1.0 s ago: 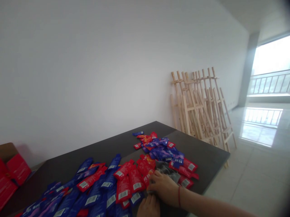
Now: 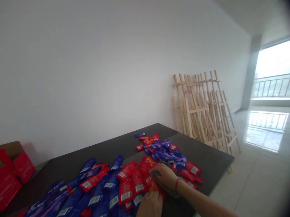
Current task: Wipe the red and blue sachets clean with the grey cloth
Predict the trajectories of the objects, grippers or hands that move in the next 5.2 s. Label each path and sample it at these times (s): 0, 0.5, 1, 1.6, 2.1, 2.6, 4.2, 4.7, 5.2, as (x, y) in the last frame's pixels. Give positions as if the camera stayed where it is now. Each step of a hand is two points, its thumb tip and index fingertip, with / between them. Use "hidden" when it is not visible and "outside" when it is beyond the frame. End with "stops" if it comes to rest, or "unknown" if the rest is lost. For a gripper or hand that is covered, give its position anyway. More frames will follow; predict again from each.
grey cloth: (164, 181) (168, 180) (173, 194) (170, 175) (165, 177) (165, 179) (171, 173) (171, 175) (170, 173)
red sachet: (156, 188) (162, 189) (148, 188) (154, 201) (122, 186) (114, 183) (118, 188) stops
red sachet: (145, 171) (145, 171) (145, 171) (145, 171) (145, 171) (145, 171) hidden hidden (156, 191)
left hand: (156, 200)/(161, 200) (161, 197)/(165, 193) (158, 201)/(160, 207) (161, 206)/(164, 213) (119, 205)/(130, 196) (134, 189)/(140, 187) unknown
right hand: (156, 174)/(152, 175) (159, 169)/(154, 166) (159, 189)/(152, 187) (154, 192)/(149, 191) (161, 186)/(153, 184) (161, 188)/(153, 185) (157, 188)/(153, 187) (160, 202)/(157, 201) (155, 181)/(151, 180)

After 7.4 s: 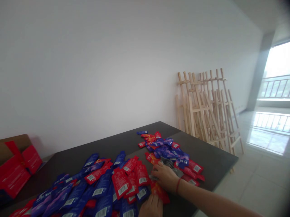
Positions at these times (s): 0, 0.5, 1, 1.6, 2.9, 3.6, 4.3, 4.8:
grey cloth: (170, 169) (172, 172) (174, 176) (167, 182) (182, 171) (175, 187) (183, 197) (179, 196)
red sachet: hidden hidden (156, 181) (112, 180) (115, 185) stops
red sachet: (153, 159) (153, 159) (153, 159) (153, 159) (156, 173) (156, 179) (156, 181) (157, 183)
right hand: (155, 179)/(152, 178) (156, 184)/(154, 184) (165, 196)/(160, 194) (165, 186)/(160, 185) (175, 153)/(171, 153) (163, 175)/(159, 174) (160, 191)/(159, 193) (161, 182)/(156, 184)

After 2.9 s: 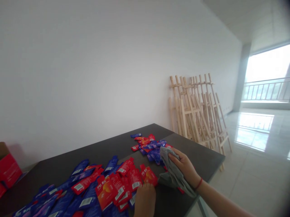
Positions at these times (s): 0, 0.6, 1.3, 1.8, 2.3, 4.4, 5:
grey cloth: (173, 172) (167, 189) (176, 199) (171, 199) (168, 183) (187, 199) (178, 197)
red sachet: (149, 176) (149, 183) (149, 185) (150, 187) (151, 187) (136, 178) (136, 178)
blue sachet: (175, 160) (175, 160) (175, 160) (175, 160) (175, 160) (173, 162) (151, 173)
left hand: (148, 191)/(152, 190) (152, 196)/(157, 197) unknown
right hand: (166, 155)/(163, 155) (156, 178)/(152, 177) (153, 195)/(152, 197) (154, 186)/(149, 187) (148, 176)/(145, 178) (166, 186)/(158, 185) (170, 187)/(162, 184)

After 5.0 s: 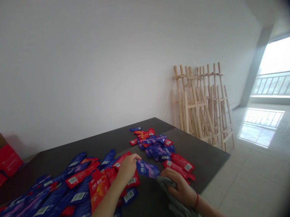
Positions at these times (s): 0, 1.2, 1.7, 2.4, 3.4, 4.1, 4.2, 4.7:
grey cloth: (175, 197) (167, 188) (171, 188) (173, 185) (176, 191) (165, 202) (163, 207) (173, 202)
blue sachet: (148, 169) hidden hidden (146, 195) (146, 182) (146, 189) (147, 190) (149, 196)
right hand: (168, 185)/(159, 182) (150, 178)/(143, 176) (149, 183)/(146, 183) (148, 184)/(146, 183) outside/(145, 216) (163, 209)/(152, 210) (164, 210)/(154, 213) (150, 187)/(145, 189)

